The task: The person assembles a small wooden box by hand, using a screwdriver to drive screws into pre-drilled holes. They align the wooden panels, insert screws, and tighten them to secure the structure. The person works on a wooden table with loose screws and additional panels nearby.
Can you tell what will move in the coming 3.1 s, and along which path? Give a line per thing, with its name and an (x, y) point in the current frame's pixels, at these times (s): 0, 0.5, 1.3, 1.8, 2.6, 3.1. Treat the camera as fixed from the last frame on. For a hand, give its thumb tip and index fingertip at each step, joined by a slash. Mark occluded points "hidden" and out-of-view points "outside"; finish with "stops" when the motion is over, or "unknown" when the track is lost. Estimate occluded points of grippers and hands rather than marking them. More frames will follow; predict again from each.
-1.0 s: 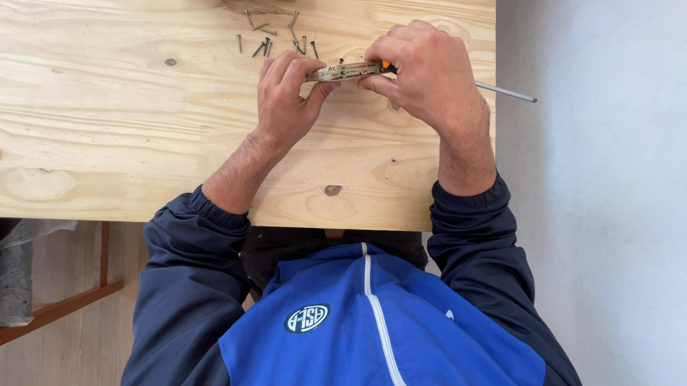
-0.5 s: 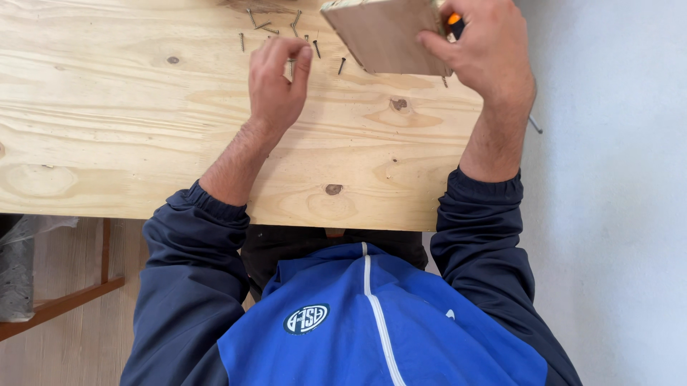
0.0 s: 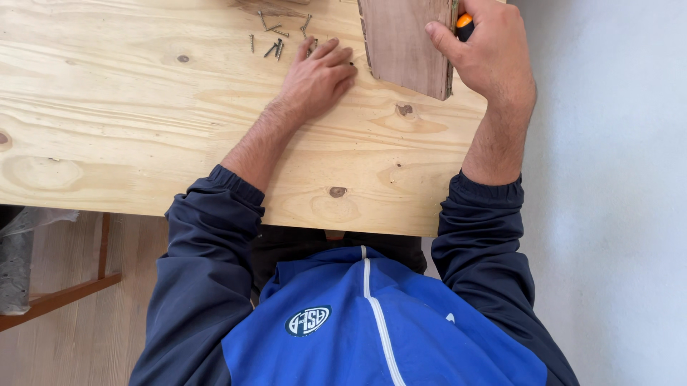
small plywood panel: (406, 43) (399, 38) (383, 46) (382, 55) stops
screwdriver with orange and black handle: (472, 39) (465, 37) (440, 94) (436, 98) (428, 107) (431, 107)
bunch of loose screws: (292, 41) (290, 38) (291, 52) (298, 53) stops
left hand: (354, 80)/(355, 72) (324, 55)/(323, 46) (323, 65)/(306, 35) (329, 64)/(308, 33) (372, 85)/(374, 69) (426, 131)/(409, 122)
right hand: (434, 27)/(466, 36) (420, 19)/(461, 39) (375, 86)/(389, 75) (356, 102)/(380, 87) (354, 94)/(370, 96) (334, 115)/(352, 92)

